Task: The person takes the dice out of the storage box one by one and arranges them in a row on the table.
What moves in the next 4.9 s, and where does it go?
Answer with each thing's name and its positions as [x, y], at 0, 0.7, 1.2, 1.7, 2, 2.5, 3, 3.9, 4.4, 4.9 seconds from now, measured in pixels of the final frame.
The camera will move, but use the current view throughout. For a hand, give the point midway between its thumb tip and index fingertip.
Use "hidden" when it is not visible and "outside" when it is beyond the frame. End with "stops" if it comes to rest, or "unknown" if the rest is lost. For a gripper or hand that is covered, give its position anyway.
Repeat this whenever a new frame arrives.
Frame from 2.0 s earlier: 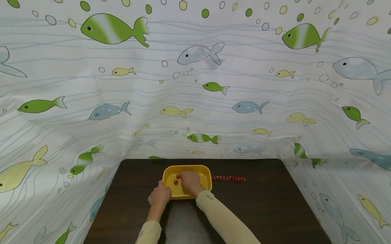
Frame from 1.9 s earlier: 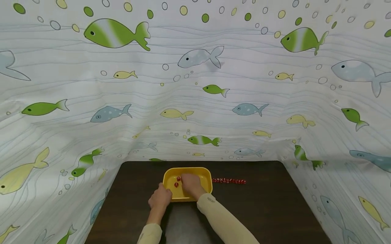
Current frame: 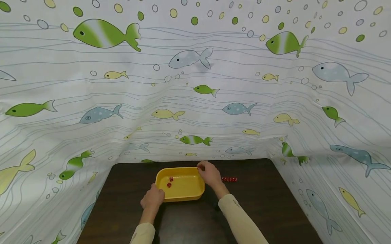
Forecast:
red die with white pips: [199, 166] [217, 167] [232, 168] [239, 177] [239, 178] [238, 178] stops
right hand: [194, 169] [213, 168] [229, 169] [237, 179] [237, 180] [236, 181] [236, 176] [192, 166] [171, 177] [167, 180]

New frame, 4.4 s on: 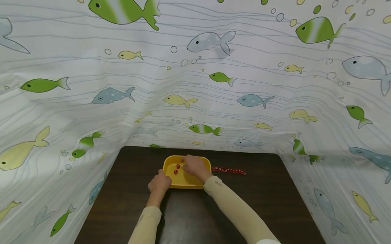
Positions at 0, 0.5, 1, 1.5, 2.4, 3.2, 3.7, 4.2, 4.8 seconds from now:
red die with white pips: [178, 166] [178, 166] [178, 167] [178, 168] [183, 165] [195, 157] [208, 153] [223, 155] [241, 158]
right hand: [179, 165] [175, 167] [175, 170] [176, 172] [178, 168] [191, 159] [204, 155] [220, 156] [238, 159]

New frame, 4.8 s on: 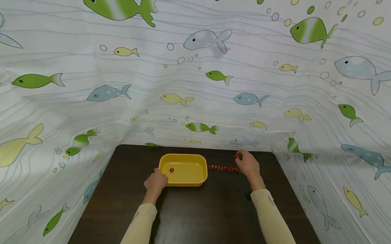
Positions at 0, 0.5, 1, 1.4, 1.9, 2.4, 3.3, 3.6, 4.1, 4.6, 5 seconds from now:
red die with white pips: [237, 156] [246, 166] [245, 170] [244, 170] [243, 170] [244, 170] hidden hidden [244, 175] stops
right hand: [234, 157] [244, 167] [243, 172] [242, 172] [241, 172] [241, 173] [233, 160] [224, 152] [197, 162] [178, 174] [169, 175]

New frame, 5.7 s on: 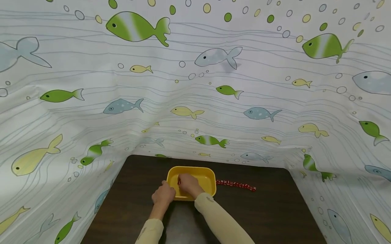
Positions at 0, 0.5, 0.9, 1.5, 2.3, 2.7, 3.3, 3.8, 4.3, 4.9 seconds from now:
red die with white pips: [179, 182] [180, 180] [185, 175] [192, 169] [214, 161] [227, 161] [241, 164] [256, 171] [263, 182] [260, 186]
right hand: [175, 187] [175, 185] [178, 179] [186, 172] [208, 162] [222, 161] [236, 164] [252, 172] [259, 183] [257, 187]

